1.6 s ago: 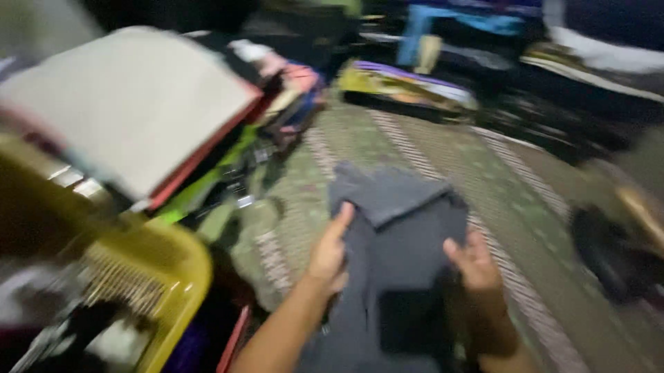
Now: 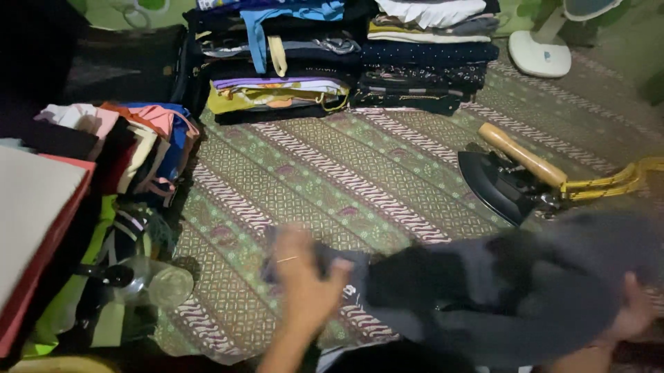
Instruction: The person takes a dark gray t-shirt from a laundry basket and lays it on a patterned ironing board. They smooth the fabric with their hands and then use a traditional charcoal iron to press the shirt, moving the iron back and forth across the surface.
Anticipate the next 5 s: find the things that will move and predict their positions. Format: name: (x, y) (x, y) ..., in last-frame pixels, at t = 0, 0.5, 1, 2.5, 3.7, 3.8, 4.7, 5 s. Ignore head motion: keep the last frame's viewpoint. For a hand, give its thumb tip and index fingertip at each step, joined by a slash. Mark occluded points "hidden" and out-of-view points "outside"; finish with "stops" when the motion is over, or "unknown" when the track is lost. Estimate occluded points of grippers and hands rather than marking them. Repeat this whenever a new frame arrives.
dark gray t-shirt: (488, 295) (536, 359) (474, 136) (399, 193) (393, 219) (389, 219) (387, 229) (380, 219)
black iron with wooden handle: (510, 178) (510, 178) (510, 178) (510, 178) (510, 178) (510, 178) (585, 189) (598, 188)
left hand: (338, 265)/(301, 232) (371, 372)/(383, 369) (258, 158)/(249, 164) (274, 157)/(277, 156) (291, 323)/(300, 282) (295, 291)/(292, 257) (276, 244)/(252, 245) (251, 256)/(244, 244)

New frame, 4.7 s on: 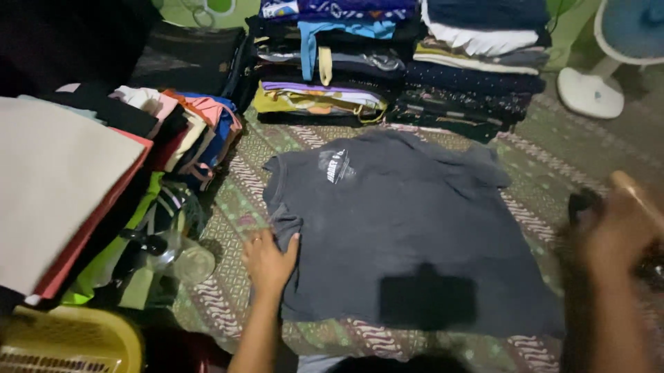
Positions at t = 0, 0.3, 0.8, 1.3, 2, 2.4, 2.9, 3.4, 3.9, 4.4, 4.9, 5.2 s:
dark gray t-shirt: (405, 236) (398, 227) (406, 235) (411, 255) (403, 253) (405, 276) (437, 83) (423, 155) (424, 178) (423, 215) (417, 223) (415, 218)
black iron with wooden handle: (617, 223) (639, 224) stops
left hand: (295, 236)/(273, 233) (269, 245)/(265, 232) (297, 219)/(267, 199) (292, 215)/(263, 203) (312, 209)/(294, 207) (317, 283)/(308, 266) (314, 97)/(312, 78) (303, 183)/(306, 172) (308, 203)/(296, 174) (311, 215)/(291, 198) (276, 247)/(269, 244) (326, 199)/(303, 191)
right hand: (599, 206)/(606, 201) (510, 259)/(525, 256) (520, 241)/(546, 227) (536, 246)/(555, 225) (497, 202)/(504, 179) (476, 269)/(480, 251) (537, 111)/(556, 91) (520, 212)/(527, 207) (543, 227)/(549, 226) (542, 257)/(562, 247) (569, 304)/(580, 300) (515, 214)/(538, 200)

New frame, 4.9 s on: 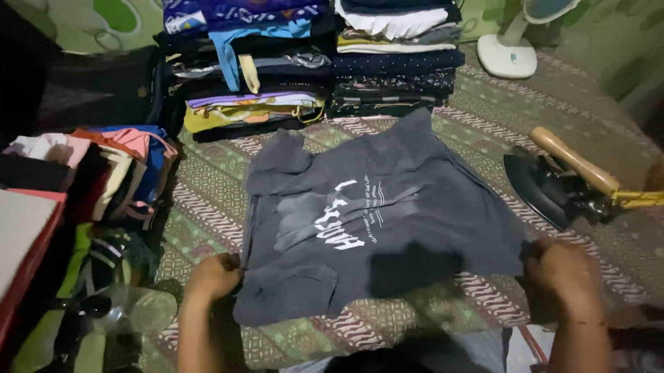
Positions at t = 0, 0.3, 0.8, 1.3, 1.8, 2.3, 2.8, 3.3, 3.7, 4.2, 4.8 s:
dark gray t-shirt: (379, 212) (376, 207) (386, 221) (390, 234) (372, 235) (367, 246) (368, 226) (364, 222) (366, 229) (357, 231) (355, 231)
left hand: (242, 267)/(235, 264) (285, 206)/(260, 202) (268, 249)/(240, 232) (255, 245)/(235, 236) (246, 223)/(226, 223) (244, 199)/(233, 209) (265, 195)/(226, 178) (262, 233)/(262, 229) (276, 237)/(263, 217) (299, 190)/(290, 185) (295, 181)/(289, 183)
right hand: (527, 259)/(535, 253) (467, 185)/(484, 168) (521, 234)/(535, 220) (527, 234)/(545, 226) (509, 184)/(508, 177) (479, 188)/(485, 193) (449, 174)/(471, 143) (478, 203)/(491, 204) (484, 188)/(497, 169) (457, 171)/(458, 154) (463, 157)/(467, 151)

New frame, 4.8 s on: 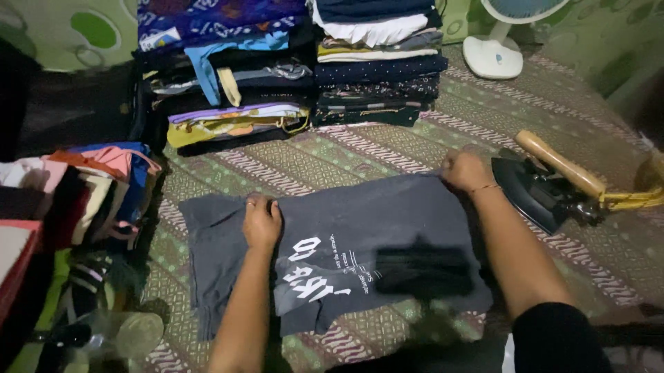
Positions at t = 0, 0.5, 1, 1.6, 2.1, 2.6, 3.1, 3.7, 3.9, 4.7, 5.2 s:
black iron with wooden handle: (548, 184) (548, 184) (548, 184) (548, 184) (548, 184) (548, 184) (548, 184) (532, 190) (526, 188) (447, 173) (455, 190)
right hand: (443, 169)/(447, 162) (449, 164)/(459, 161) (459, 152)/(461, 154) (431, 162)/(443, 147) (436, 175)/(428, 149) (448, 161)/(454, 155) (416, 179)/(419, 169) (531, 169)/(550, 169) (528, 165)/(550, 166) (457, 143)/(461, 153) (453, 176)/(459, 171)

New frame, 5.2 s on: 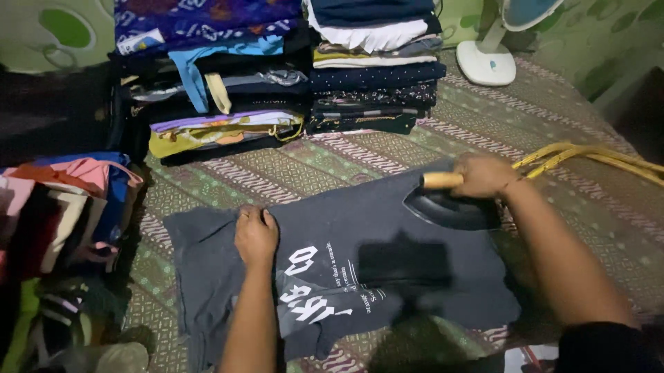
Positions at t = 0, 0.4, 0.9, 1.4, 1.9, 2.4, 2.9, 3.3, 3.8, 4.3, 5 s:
dark gray t-shirt: (337, 263) (335, 264) (335, 264) (342, 260) (347, 261) (351, 262) (353, 265) (348, 272) (332, 265) (341, 264) (357, 273)
black iron with wooden handle: (456, 200) (448, 184) (399, 187) (376, 193) (340, 206) (324, 213) (316, 216) (323, 222) (429, 186) (442, 212) (314, 223)
left hand: (267, 213)/(262, 217) (270, 212)/(266, 214) (269, 210)/(264, 213) (269, 210)/(264, 213) (270, 211)/(263, 207) (269, 211)/(263, 206) (250, 206)/(252, 203) (244, 211)/(239, 204) (270, 215)/(263, 212) (264, 213)/(260, 213) (273, 231)/(265, 231)
right hand: (454, 186)/(460, 180) (444, 165)/(450, 160) (393, 167)/(399, 163) (371, 175)/(379, 172) (331, 190)/(342, 187) (317, 194)/(326, 190) (310, 200)/(317, 195) (315, 200)/(320, 192) (430, 159)/(437, 161) (435, 197)/(443, 192) (305, 207)/(312, 200)

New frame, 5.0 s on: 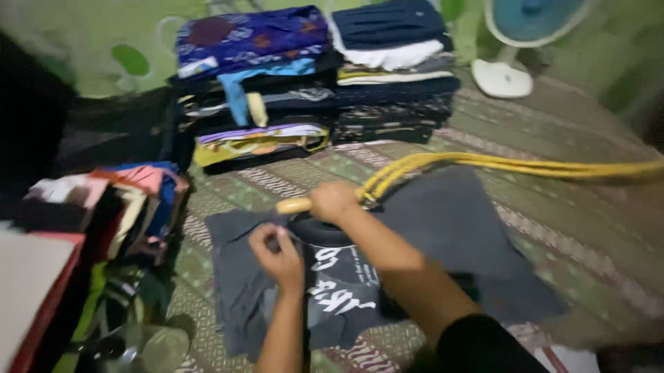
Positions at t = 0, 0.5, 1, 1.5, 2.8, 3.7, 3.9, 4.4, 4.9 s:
dark gray t-shirt: (365, 267) (366, 263) (350, 265) (353, 269) (362, 284) (366, 273) (363, 268) (360, 264) (348, 271)
black iron with wooden handle: (324, 223) (353, 210) (447, 195) (442, 206) (397, 266) (319, 223) (314, 218) (305, 221) (283, 245)
left hand: (286, 230)/(279, 230) (385, 308)/(387, 292) (379, 335)/(376, 323) (391, 337)/(388, 335) (245, 293)/(214, 293) (217, 259)/(213, 262) (213, 258)/(208, 259) (213, 267)/(208, 272) (203, 270)/(201, 271)
right hand: (316, 209)/(322, 204) (342, 190)/(345, 186) (444, 174)/(449, 167) (438, 188)/(445, 180) (391, 253)/(397, 245) (308, 209)/(314, 200) (304, 207)/(309, 198) (295, 213)/(299, 203) (274, 234)/(277, 227)

